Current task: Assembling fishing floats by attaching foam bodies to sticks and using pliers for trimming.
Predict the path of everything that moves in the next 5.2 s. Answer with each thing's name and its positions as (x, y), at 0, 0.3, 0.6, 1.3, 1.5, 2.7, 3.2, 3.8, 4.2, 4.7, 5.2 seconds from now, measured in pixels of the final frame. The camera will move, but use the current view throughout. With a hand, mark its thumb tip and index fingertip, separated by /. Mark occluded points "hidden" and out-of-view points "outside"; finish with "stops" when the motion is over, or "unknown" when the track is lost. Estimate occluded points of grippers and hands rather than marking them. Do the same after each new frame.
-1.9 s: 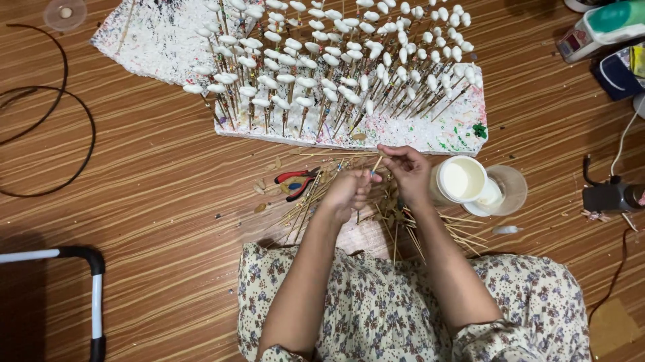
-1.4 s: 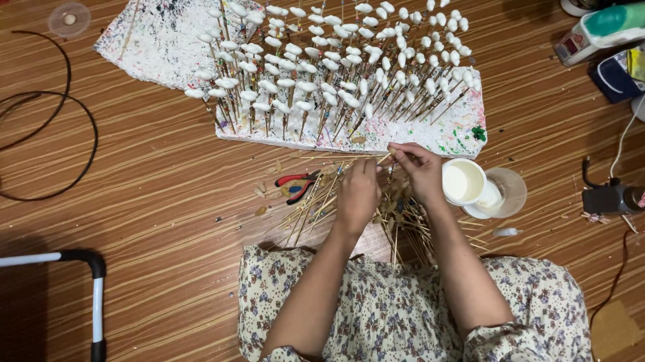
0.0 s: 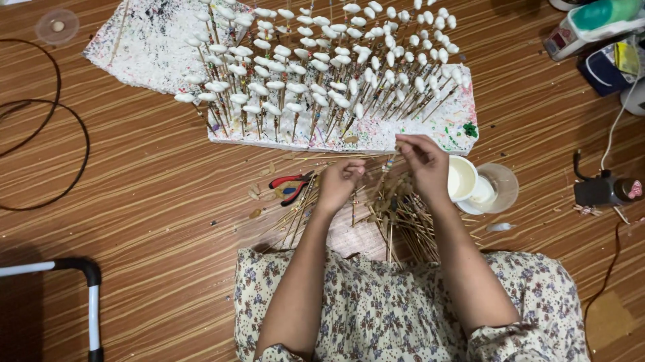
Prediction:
left hand: (359, 174)/(361, 163) (359, 174)/(362, 172) (336, 174)/(338, 175) (304, 187)/(304, 189) (307, 191)/(308, 193) (305, 189)/(309, 191) (290, 186)/(288, 191) (291, 183)/(292, 187) (304, 172)/(306, 173) (336, 169)/(350, 155) (344, 159)/(340, 157)
right hand: (402, 146)/(399, 139) (399, 157)/(392, 155) (392, 191)/(390, 191) (359, 188)/(357, 187) (353, 199)/(353, 198) (352, 173)/(350, 165) (337, 173)/(333, 176) (322, 173)/(326, 173) (323, 172)/(321, 170) (351, 156)/(348, 137) (352, 153)/(352, 137)

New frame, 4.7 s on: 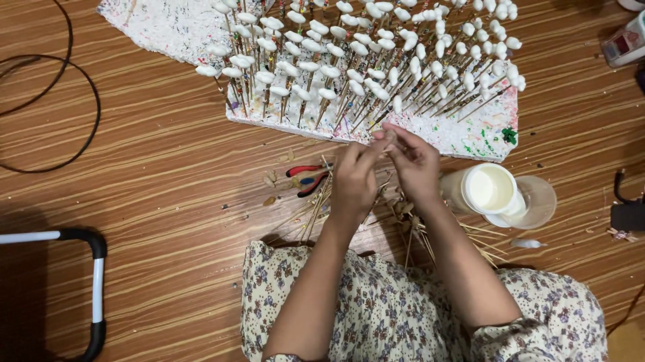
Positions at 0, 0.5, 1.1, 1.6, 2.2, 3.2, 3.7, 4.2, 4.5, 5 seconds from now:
red-handled pliers: (311, 177) (311, 177) (311, 177) (311, 177) (311, 177) (311, 177) (311, 177) (311, 177) (279, 187) (308, 184)
thin wooden stick with yellow band: (375, 154) (379, 147) (371, 162) (383, 154) (395, 155) hidden hidden hidden hidden hidden
tan foam float body: (390, 136) (395, 135) (378, 150) (397, 136) (406, 138) hidden hidden hidden hidden hidden
left hand: (368, 159)/(387, 146) (378, 150)/(374, 147) (372, 160)/(374, 166) (379, 163)/(383, 169) (395, 162)/(397, 162) (334, 173)/(336, 174) (293, 171)/(299, 170) (263, 174)/(264, 173) (279, 185)/(264, 175) (305, 173)/(309, 167)
right hand: (386, 147)/(387, 126) (389, 145)/(392, 126) (383, 158)/(376, 150) (403, 148)/(397, 130) (404, 140)/(404, 134) (424, 189)/(425, 189) (397, 181)/(396, 179) (320, 175)/(317, 166) (305, 187)/(294, 170) (338, 171)/(331, 162)

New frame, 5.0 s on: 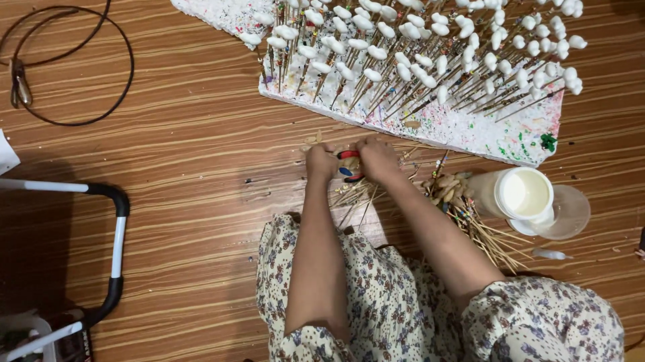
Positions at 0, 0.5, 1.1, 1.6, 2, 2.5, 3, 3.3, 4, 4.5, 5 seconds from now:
red-handled pliers: (352, 164) (358, 160) (378, 149) stops
tan foam float body: hidden hidden hidden hidden (415, 138) (416, 137) (411, 139) (411, 145) (420, 158) (431, 151) (437, 146)
thin wooden stick with gold bands: hidden hidden hidden hidden hidden hidden hidden hidden hidden (393, 162) (404, 156)
left hand: (333, 159)/(337, 154) (340, 158)/(344, 154) (357, 171)/(361, 168) (361, 176)/(363, 178) (396, 148)/(396, 145) (395, 154)/(395, 148) (389, 156)/(394, 149) (396, 156)/(404, 158) (377, 172)/(380, 174) (384, 168)/(384, 164) (395, 159)/(388, 164)
right hand: (366, 161)/(360, 151) (356, 163)/(351, 155) (383, 150)/(380, 140) (401, 157)/(402, 153) (425, 136)/(413, 136) (425, 140)/(414, 133) (411, 144)/(409, 134) (412, 150)/(410, 140) (421, 156)/(420, 152) (433, 151)/(429, 146) (446, 147)/(440, 138)

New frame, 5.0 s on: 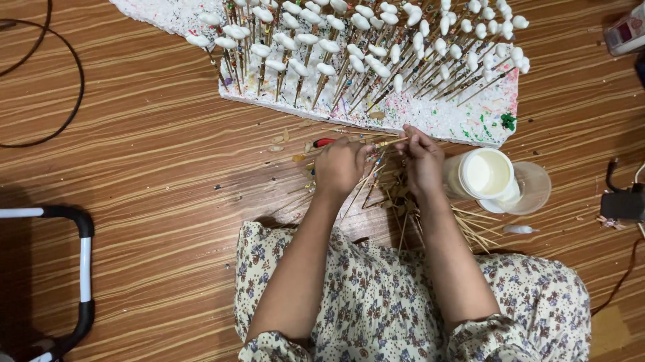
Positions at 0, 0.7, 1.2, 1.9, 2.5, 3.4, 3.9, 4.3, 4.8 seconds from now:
thin wooden stick with gold bands: (377, 146) (381, 143) (380, 149) (379, 145) (378, 148) (322, 166) stops
thin wooden stick with blue and white bands: hidden hidden hidden hidden hidden (376, 168) (390, 147) (392, 147) (391, 155)
left hand: (367, 150)/(361, 156) (371, 151)/(369, 151) (372, 152)/(379, 165) (370, 154)/(372, 150) (377, 159)/(374, 153) (360, 164)/(364, 164) (383, 157)/(383, 156) (387, 152)/(382, 152) (388, 162)/(393, 147)
right hand: (418, 133)/(411, 125) (414, 134)/(413, 125) (407, 133)/(409, 119) (408, 131)/(400, 123) (406, 139)/(401, 128) (415, 146)/(412, 138) (418, 142)/(413, 134) (420, 137)/(415, 127) (407, 145)/(409, 134)

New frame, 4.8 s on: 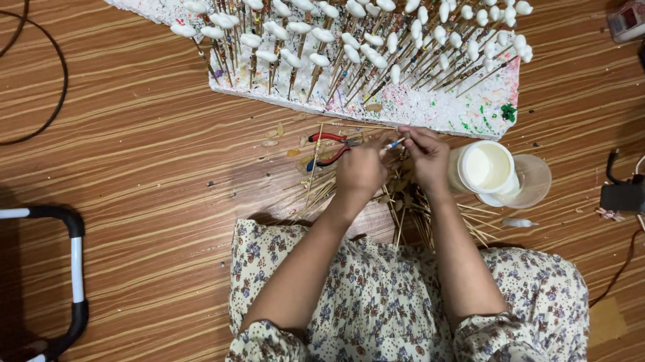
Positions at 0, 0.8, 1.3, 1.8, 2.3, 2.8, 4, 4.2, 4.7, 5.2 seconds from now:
tan foam float body: (406, 135) (395, 140) (395, 136) (390, 138) (391, 139) (392, 140) hidden hidden hidden hidden
thin wooden stick with blue and white bands: (386, 149) (383, 149) (379, 145) (370, 146) (368, 145) (369, 145) hidden hidden hidden hidden
left hand: (383, 156)/(388, 141) (380, 155)/(386, 164) (384, 148)/(380, 143) (376, 146)/(374, 149) (381, 149)/(379, 145) (381, 151)/(379, 145) (346, 157)/(345, 151) (328, 152)/(329, 148) (320, 150)/(321, 148) (307, 168)/(306, 167)
right hand: (402, 138)/(404, 127) (389, 144)/(391, 133) (392, 142)/(393, 128) (390, 145)/(392, 133) (391, 144)/(393, 131) (389, 146)/(393, 132) (428, 157)/(426, 138) (412, 161)/(412, 154) (385, 159)/(383, 152) (334, 169)/(329, 165)

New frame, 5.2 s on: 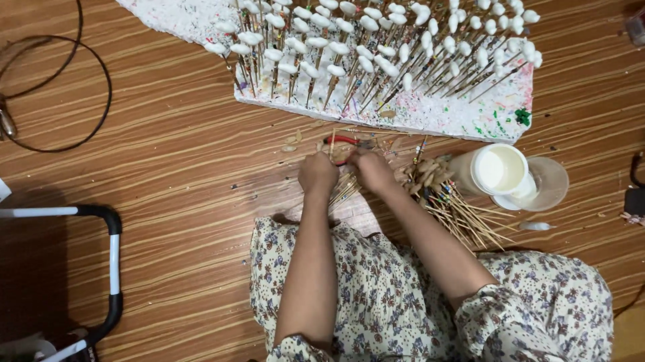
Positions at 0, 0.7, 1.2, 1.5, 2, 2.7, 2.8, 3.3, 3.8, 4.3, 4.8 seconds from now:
thin wooden stick with pink beaded bands: hidden hidden (374, 151) (383, 144) (392, 143) (389, 154) (393, 152) (459, 117) hidden hidden hidden
tan foam float body: hidden (388, 145) (408, 141) (422, 131) (433, 129) (418, 132) (419, 130) (502, 102) hidden hidden hidden
left hand: (329, 168)/(327, 168) (348, 173)/(348, 173) (356, 160)/(361, 158) (378, 151)/(379, 150) (388, 147)/(384, 146) (383, 157)/(389, 165) (383, 156)/(389, 167) (365, 152)/(364, 150) (360, 156)/(357, 156) (342, 167)/(342, 167) (350, 172)/(353, 171)
right hand: (355, 169)/(350, 165) (387, 153)/(393, 142) (420, 143)/(417, 139) (430, 133)/(423, 124) (437, 132)/(429, 118) (419, 138)/(412, 126) (421, 137)/(414, 124) (503, 107)/(508, 95) (447, 173)/(439, 169) (427, 175)/(423, 169) (387, 169)/(385, 167)

